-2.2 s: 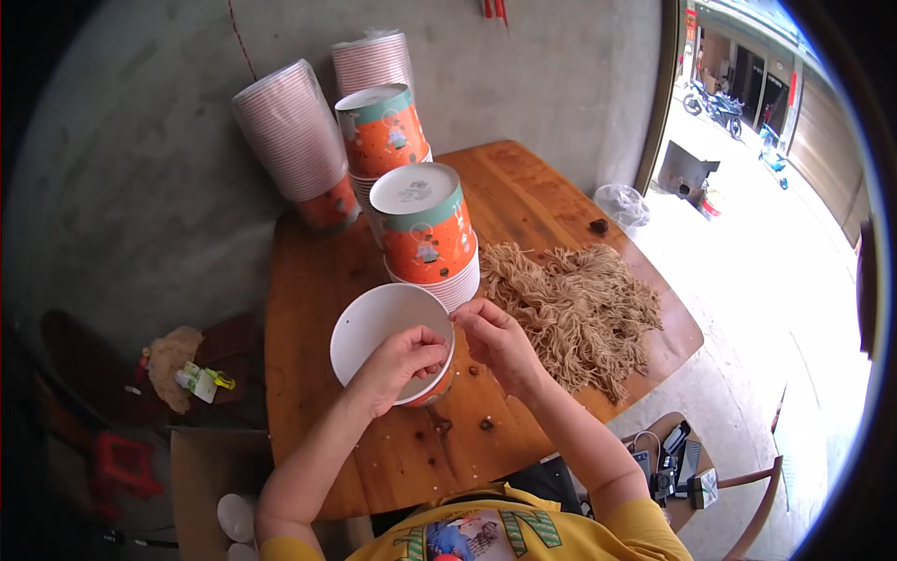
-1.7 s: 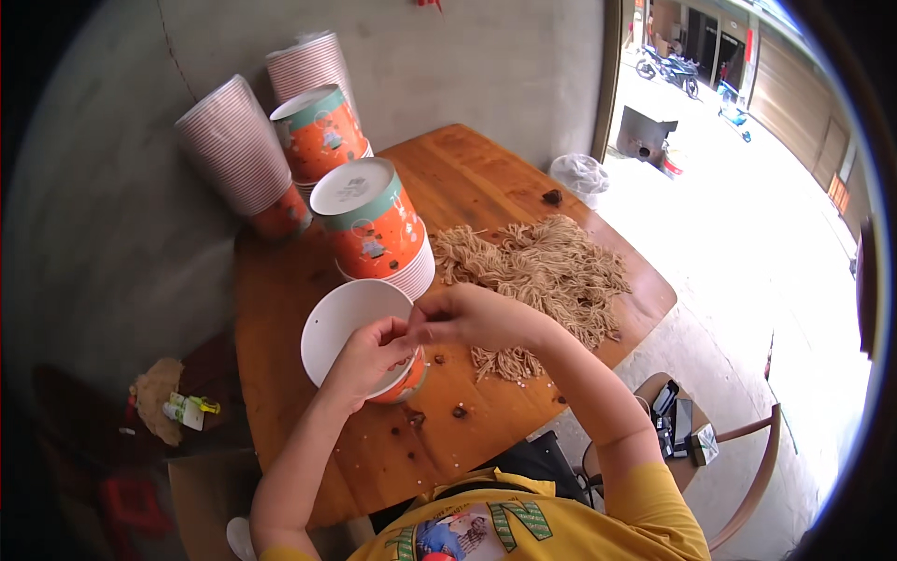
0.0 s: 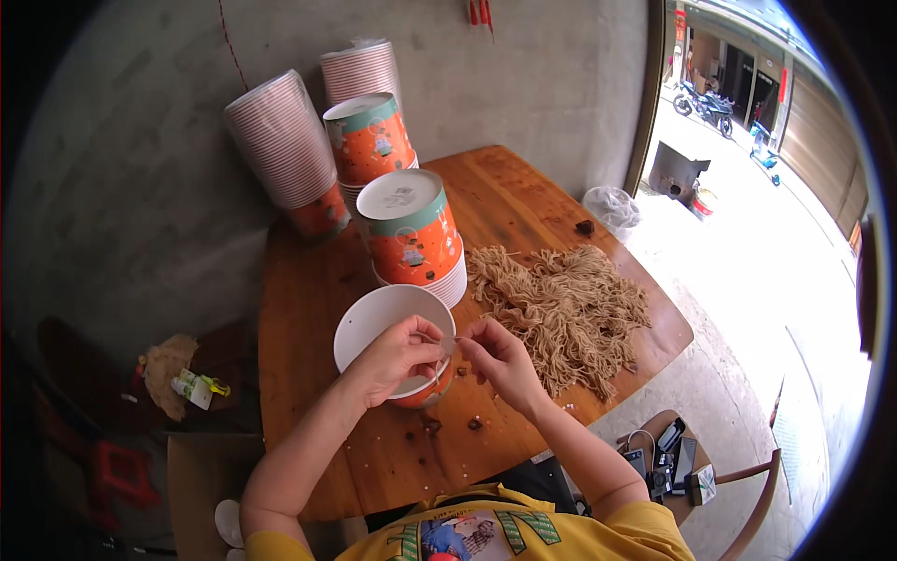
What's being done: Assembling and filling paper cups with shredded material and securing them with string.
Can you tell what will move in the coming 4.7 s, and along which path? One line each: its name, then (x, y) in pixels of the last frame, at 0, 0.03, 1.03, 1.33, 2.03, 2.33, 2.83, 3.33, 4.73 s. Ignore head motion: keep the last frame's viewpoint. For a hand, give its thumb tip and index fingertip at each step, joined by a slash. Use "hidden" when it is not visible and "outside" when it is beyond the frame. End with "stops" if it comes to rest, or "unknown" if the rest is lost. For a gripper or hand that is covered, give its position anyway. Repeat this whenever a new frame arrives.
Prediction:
orange paper bucket: (394, 345) (394, 345) (394, 346) (394, 345) (408, 344) (412, 345) (415, 345) (412, 344) (418, 336)
piece of jute twine: (453, 341) (453, 343) (459, 351) (454, 340) (460, 347) (468, 343) (479, 348) (468, 360) (468, 353)
left hand: (441, 346)/(444, 338) (441, 347)/(443, 339) (434, 343)/(438, 343) (435, 340)/(435, 338) (463, 350)/(463, 349) (470, 353)/(470, 358) (469, 351)/(469, 358) (457, 354)/(461, 346) (453, 355)/(449, 350)
right hand: (464, 341)/(464, 345) (463, 341)/(463, 345) (474, 370)/(477, 373) (473, 378)/(473, 379) (465, 347)/(465, 339) (471, 335)/(474, 334) (481, 356)/(486, 353) (466, 369)/(473, 363) (467, 360)/(474, 355)

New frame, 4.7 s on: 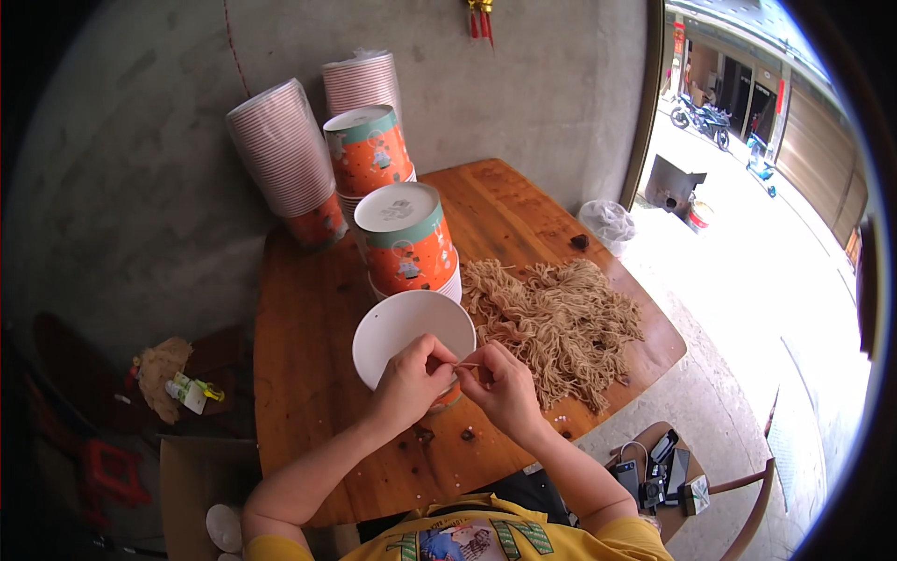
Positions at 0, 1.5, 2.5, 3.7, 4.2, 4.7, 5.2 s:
orange paper bucket: (413, 346) (416, 346) (415, 347) (411, 355) (407, 354) (410, 367) (378, 356)
piece of jute twine: (462, 365) (472, 365) (465, 376) (411, 370) (409, 364) (412, 344) (435, 327)
left hand: (447, 366)/(444, 361) (459, 366)/(457, 364) (452, 366)/(451, 355) (408, 389)/(399, 389) (408, 412)/(403, 396) (352, 393)/(356, 387) (323, 354)/(324, 352)
right hand: (461, 372)/(468, 367) (479, 366)/(482, 362) (478, 378)/(483, 374) (424, 358)/(426, 353) (420, 344)/(428, 342) (473, 310)/(464, 314) (561, 309)/(554, 310)

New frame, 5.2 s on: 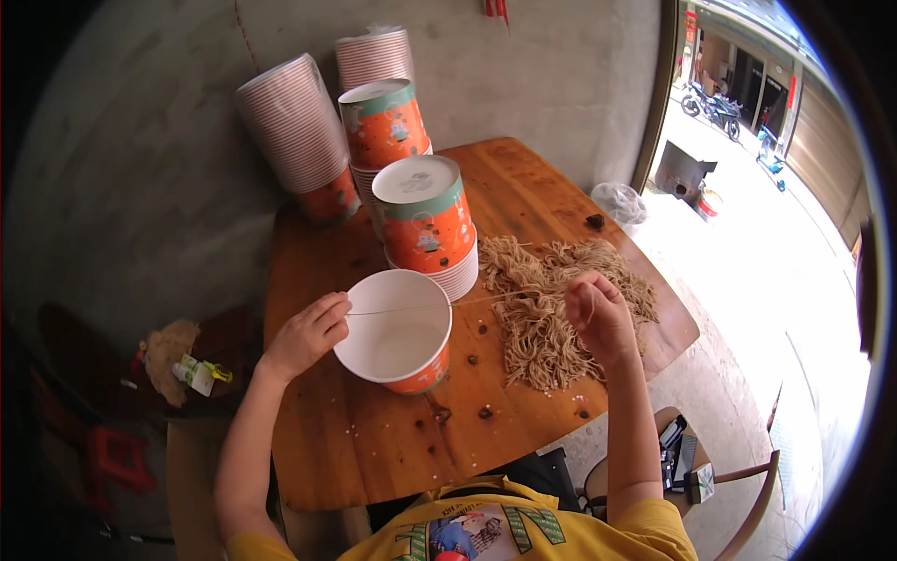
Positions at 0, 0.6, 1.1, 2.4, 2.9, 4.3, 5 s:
piece of jute twine: (455, 302) (450, 325) (385, 319) (381, 323) (389, 332) (403, 316) (388, 325)
left hand: (337, 330)/(339, 328) (413, 350)/(417, 326) (386, 363)/(399, 327) (402, 362)/(413, 330) (431, 343)/(424, 342) (451, 329)/(458, 331) (451, 329)/(453, 325)
right hand: (582, 285)/(576, 286) (468, 334)/(470, 337) (426, 345)/(426, 337) (427, 352)/(432, 342) (452, 357)/(455, 347) (472, 342)/(476, 330) (460, 352)/(468, 344)

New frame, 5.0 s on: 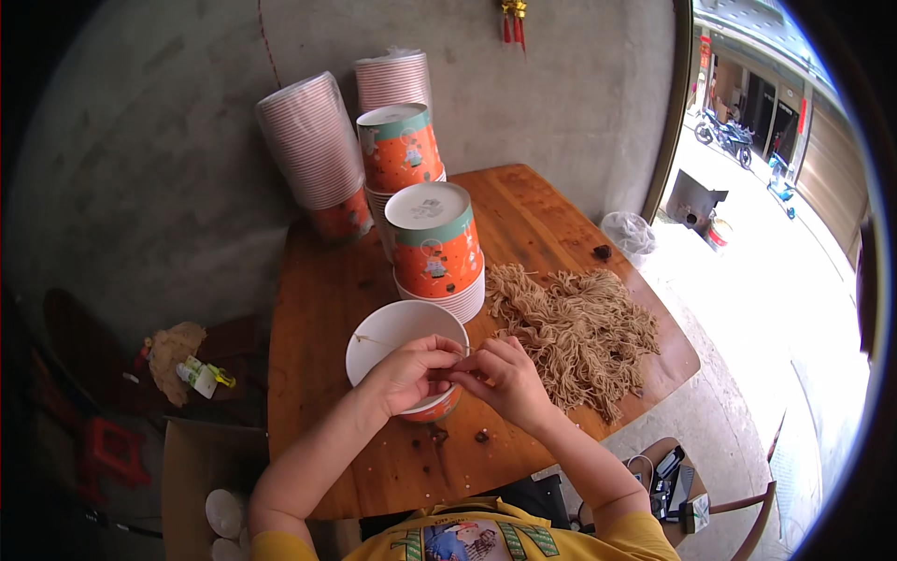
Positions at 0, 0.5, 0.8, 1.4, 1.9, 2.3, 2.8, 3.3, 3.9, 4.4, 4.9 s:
piece of jute twine: (392, 345) (396, 343) (400, 344) (399, 344) (399, 343) (403, 342) (405, 342) (407, 343) (406, 344) (436, 332) (416, 391)
left hand: (454, 353)/(456, 349) (454, 361)/(449, 349) (455, 363)/(454, 344) (454, 360)/(450, 353) (459, 362)/(455, 348) (465, 364)/(459, 345) (471, 360)/(463, 346) (466, 362)/(461, 351) (457, 364)/(453, 353) (457, 394)/(444, 384) (404, 409)/(400, 399)
right hand: (461, 376)/(470, 369) (468, 368)/(471, 353) (470, 365)/(475, 357) (469, 364)/(477, 358) (471, 364)/(480, 359) (477, 357)/(483, 359) (483, 365)/(479, 357) (489, 357)/(494, 353) (487, 369)/(491, 359) (504, 368)/(503, 356) (430, 376)/(431, 372)

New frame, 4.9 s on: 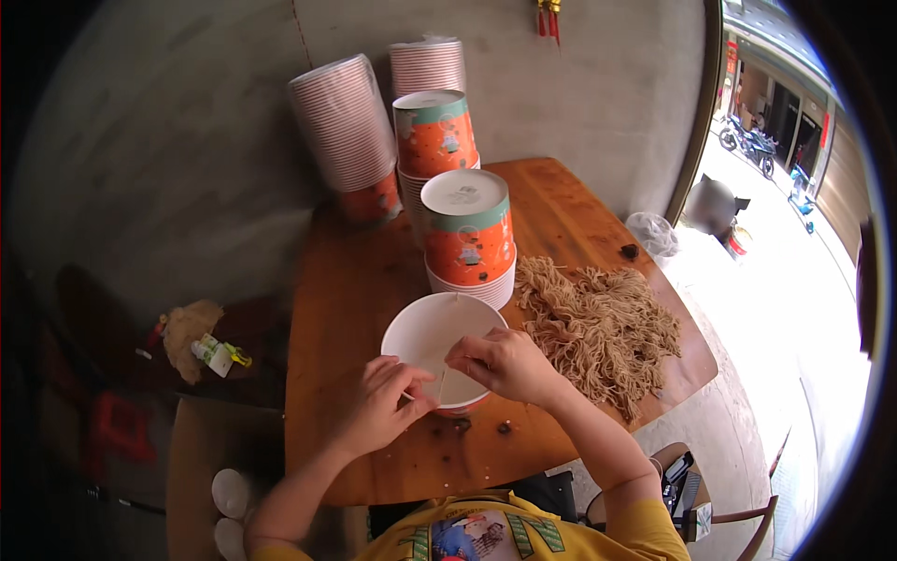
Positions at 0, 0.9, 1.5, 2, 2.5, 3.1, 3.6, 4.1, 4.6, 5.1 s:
orange paper bucket: (444, 352) (405, 383) (328, 254) (371, 256) stops
orange paper bucket: (467, 229) (467, 229) (467, 229) (470, 228) (460, 193) (497, 280) (423, 343) stops
piece of jute twine: (443, 379) (413, 348) hidden hidden hidden hidden hidden hidden hidden hidden
piece of jute twine: hidden hidden hidden hidden hidden hidden hidden (538, 387) (455, 438) (459, 412)
left hand: (430, 397)/(427, 386) (387, 384)/(382, 371) (296, 262)/(309, 259) (332, 259)/(341, 254) (323, 278)/(322, 273) (438, 329)/(442, 296) (441, 389)/(450, 367) (466, 443)/(468, 391) (429, 448)/(429, 439) (440, 431)/(456, 411)
right hand: (459, 365)/(460, 360) (447, 338)/(446, 331) (457, 228)/(475, 175) (460, 225)/(470, 202) (463, 187)/(471, 161) (595, 304)/(582, 281) (549, 355)/(549, 349) (463, 436)/(463, 429) (493, 434)/(488, 436) (464, 421)/(458, 414)

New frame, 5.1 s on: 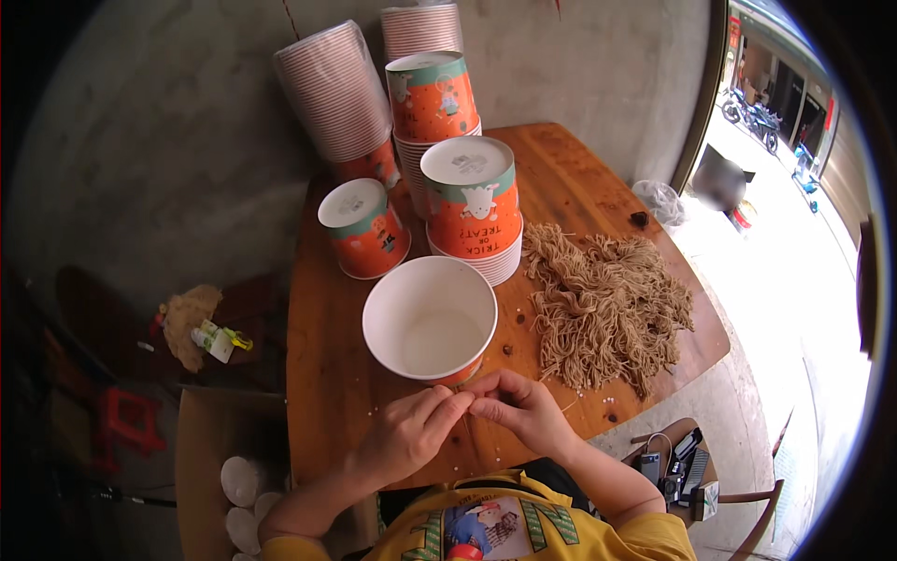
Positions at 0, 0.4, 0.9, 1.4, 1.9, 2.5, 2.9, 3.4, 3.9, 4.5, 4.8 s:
orange paper bucket: (430, 321) (433, 321) (444, 332) (445, 329) (440, 331) (434, 329) (439, 333) (437, 334) (434, 336) (438, 339) (437, 343)
piece of jute twine: (469, 393) (475, 395) (545, 389) (552, 388) (544, 389) (541, 385) (552, 382) (555, 386) (462, 351) (471, 356) (495, 369)
left hand: (450, 414)/(467, 393) (363, 344)/(378, 339) (398, 346)/(426, 322) (389, 348)/(421, 322) (403, 357)/(424, 329) (435, 361)/(445, 334) (437, 368)/(446, 339) (440, 371)/(449, 339) (445, 380)/(457, 334) (460, 366)/(472, 351) (483, 369)/(479, 368)
right hand: (475, 402)/(469, 395) (487, 391)/(488, 394) (463, 361)/(474, 361) (469, 349)/(478, 350) (452, 368)/(462, 366) (452, 385)/(459, 379) (469, 368)/(479, 363) (471, 362)/(484, 360) (468, 358)/(484, 354) (477, 362)/(493, 359) (497, 376)/(506, 372)

